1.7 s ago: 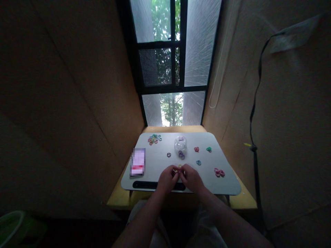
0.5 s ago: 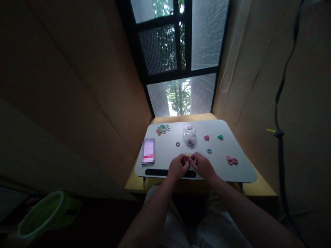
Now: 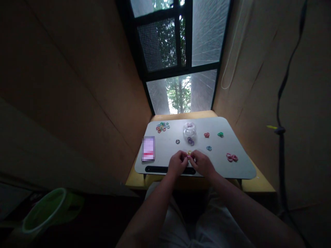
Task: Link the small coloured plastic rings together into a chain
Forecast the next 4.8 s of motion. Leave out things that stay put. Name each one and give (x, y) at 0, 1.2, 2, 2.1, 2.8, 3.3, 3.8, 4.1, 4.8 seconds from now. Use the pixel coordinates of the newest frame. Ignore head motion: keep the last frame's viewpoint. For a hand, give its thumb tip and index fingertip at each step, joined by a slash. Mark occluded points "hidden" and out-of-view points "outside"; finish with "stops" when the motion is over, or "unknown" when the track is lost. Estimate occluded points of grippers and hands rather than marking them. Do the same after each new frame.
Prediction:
light pink ring: (189, 156) (189, 154) (192, 151) (199, 145) (241, 147) (225, 144) (219, 138) (217, 142) (212, 159)
left hand: (187, 157)/(187, 157) (186, 155)/(186, 154) (185, 154)/(186, 154) (184, 153)/(185, 152) (170, 145)/(171, 146) (169, 146)/(168, 145) (169, 146)/(169, 145) (171, 147)/(171, 146) (172, 147)/(172, 148)
right hand: (190, 157)/(191, 159) (192, 156)/(189, 153) (195, 149)/(194, 151) (200, 144)/(200, 146) (244, 148)/(243, 149) (226, 143)/(227, 144) (220, 138)/(220, 138) (220, 141)/(219, 142) (227, 167)/(227, 168)

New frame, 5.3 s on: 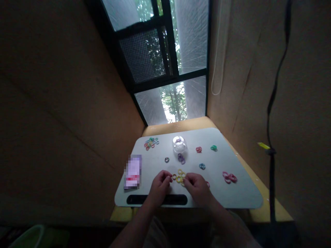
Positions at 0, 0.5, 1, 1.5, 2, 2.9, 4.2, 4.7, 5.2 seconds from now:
pink ring: hidden hidden (146, 147) (143, 144) (139, 143) (180, 181) (179, 180) (182, 179) (179, 179)
left hand: (169, 176)/(170, 177) (150, 154)/(150, 151) (146, 150)/(147, 151) (144, 144)/(143, 143) (141, 142)/(141, 142) (182, 182)/(180, 180) (177, 181)/(179, 182) (181, 183)/(182, 181) (178, 180)/(181, 182)
right hand: (183, 179)/(189, 187) (185, 184)/(192, 192) (186, 183)/(193, 191) (186, 184)/(194, 191) (186, 183)/(193, 190) (181, 182)/(180, 182) (181, 180)/(183, 181) (183, 180)/(185, 181) (181, 184)/(182, 184)

